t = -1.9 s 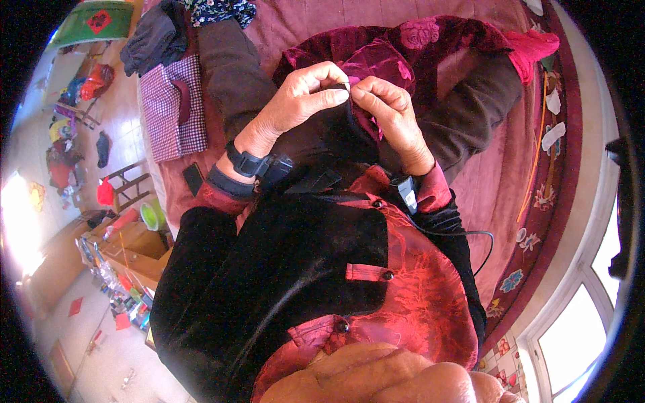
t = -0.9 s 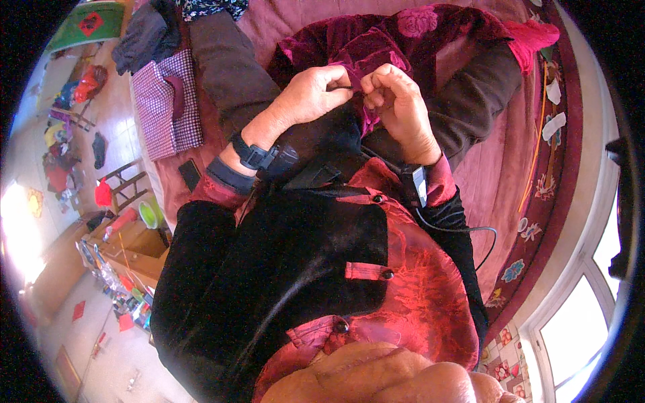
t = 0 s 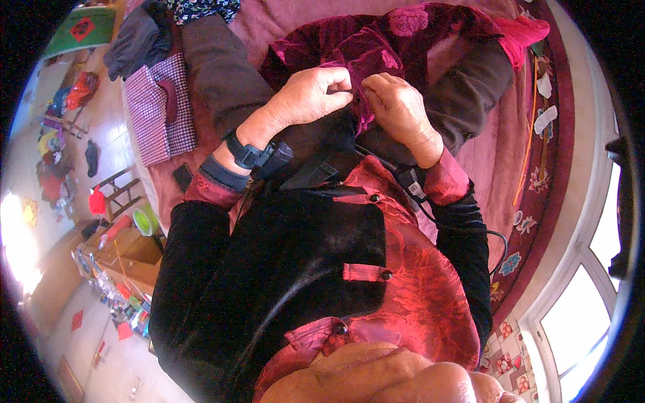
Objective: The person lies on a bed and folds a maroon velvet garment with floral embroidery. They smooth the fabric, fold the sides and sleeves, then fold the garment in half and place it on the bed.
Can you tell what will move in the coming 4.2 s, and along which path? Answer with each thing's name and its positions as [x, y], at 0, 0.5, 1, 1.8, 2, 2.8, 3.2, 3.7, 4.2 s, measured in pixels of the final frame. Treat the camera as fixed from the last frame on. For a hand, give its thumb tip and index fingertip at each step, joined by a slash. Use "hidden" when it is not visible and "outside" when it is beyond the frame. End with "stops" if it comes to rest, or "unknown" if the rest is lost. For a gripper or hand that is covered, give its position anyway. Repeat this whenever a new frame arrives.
maroon velvet garment with floral embroidery: [368, 50] [366, 50] [360, 68] [363, 58] [361, 60] [348, 55] [335, 58] [342, 60] [348, 55]
left hand: [350, 99]/[342, 93] [355, 104]/[354, 92] [329, 104]/[328, 105] [331, 101]/[331, 101] [330, 104]/[329, 102] [331, 104]/[331, 99] [326, 105]/[324, 99] [330, 110]/[329, 104] [331, 99]/[334, 96]
right hand: [372, 90]/[369, 82] [377, 67]/[359, 73] [446, 70]/[447, 85] [340, 102]/[337, 99] [339, 104]/[337, 101] [334, 98]/[332, 93] [329, 98]/[326, 94] [333, 108]/[336, 108] [335, 96]/[340, 97]

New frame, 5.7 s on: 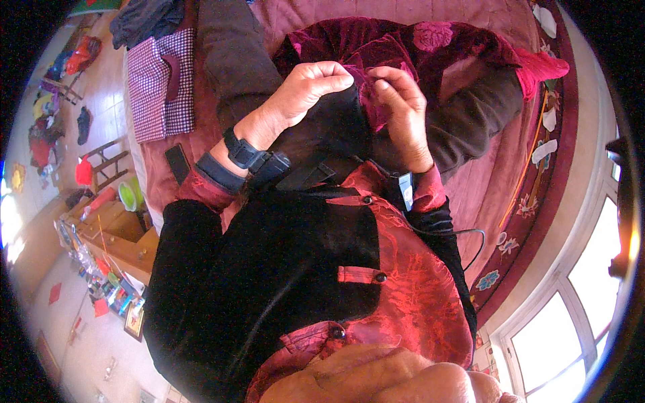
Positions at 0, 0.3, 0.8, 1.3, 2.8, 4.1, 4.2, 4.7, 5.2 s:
maroon velvet garment with floral embroidery: [378, 52] [384, 60] [386, 67] [390, 68] [390, 69] [389, 69] [389, 70] [389, 69] [391, 64]
left hand: [349, 79]/[353, 84] [354, 83]/[356, 87] [360, 90]/[361, 94] [366, 97]/[364, 101] [367, 99]/[363, 101] [360, 94]/[363, 98] [361, 95]/[363, 99] [358, 87]/[359, 91] [349, 83]/[352, 85]
right hand: [379, 84]/[374, 76] [368, 105]/[364, 106] [366, 108]/[362, 105] [369, 106]/[361, 106] [367, 109]/[361, 111] [369, 105]/[361, 109] [369, 104]/[361, 109] [372, 103]/[366, 107] [364, 106]/[362, 87]

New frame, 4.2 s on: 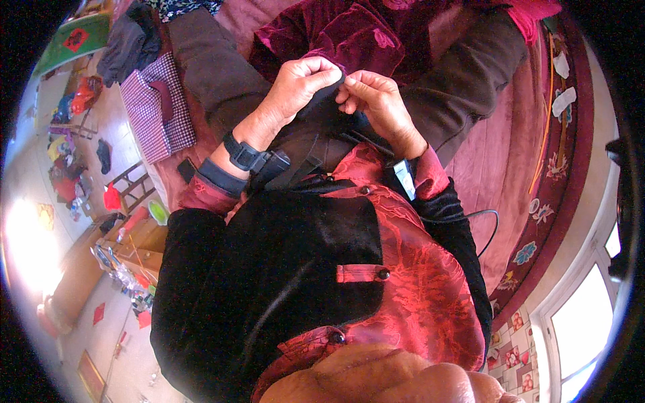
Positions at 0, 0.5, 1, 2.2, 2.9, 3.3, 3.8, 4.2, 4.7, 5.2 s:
left hand: [336, 72]/[340, 76] [331, 65]/[334, 69] [318, 63]/[323, 65] [313, 57]/[300, 43] [331, 63]/[340, 55] [310, 43]/[317, 39] [300, 37]/[290, 22] [329, 81]/[333, 69] [321, 66]/[329, 69] [334, 89]/[313, 84]
right hand: [347, 80]/[341, 87] [350, 77]/[345, 84] [339, 84]/[335, 64] [361, 64]/[360, 63] [363, 59]/[358, 60] [370, 74]/[362, 73] [344, 97]/[345, 104] [346, 77]/[341, 81] [328, 89]/[329, 81] [329, 94]/[332, 86]

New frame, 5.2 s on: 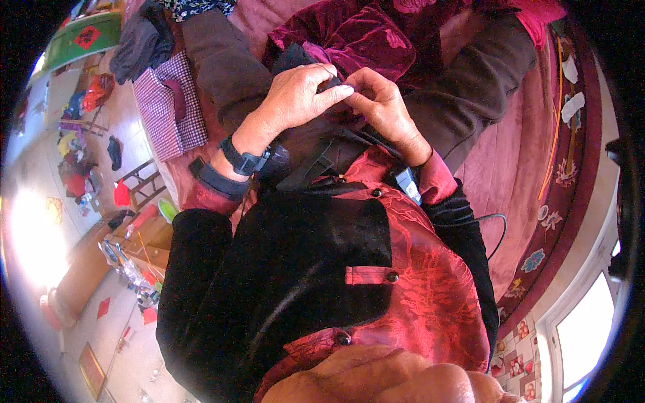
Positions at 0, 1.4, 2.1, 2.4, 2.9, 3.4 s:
left hand: [347, 91]/[326, 86] [331, 45]/[340, 57] [330, 60]/[323, 69] [322, 64]/[319, 76] [346, 101]/[328, 102] [361, 97]/[361, 82]
right hand: [342, 97]/[345, 89] [345, 84]/[354, 99] [344, 85]/[339, 86] [346, 85]/[340, 82] [356, 86]/[347, 76] [362, 92]/[351, 75]

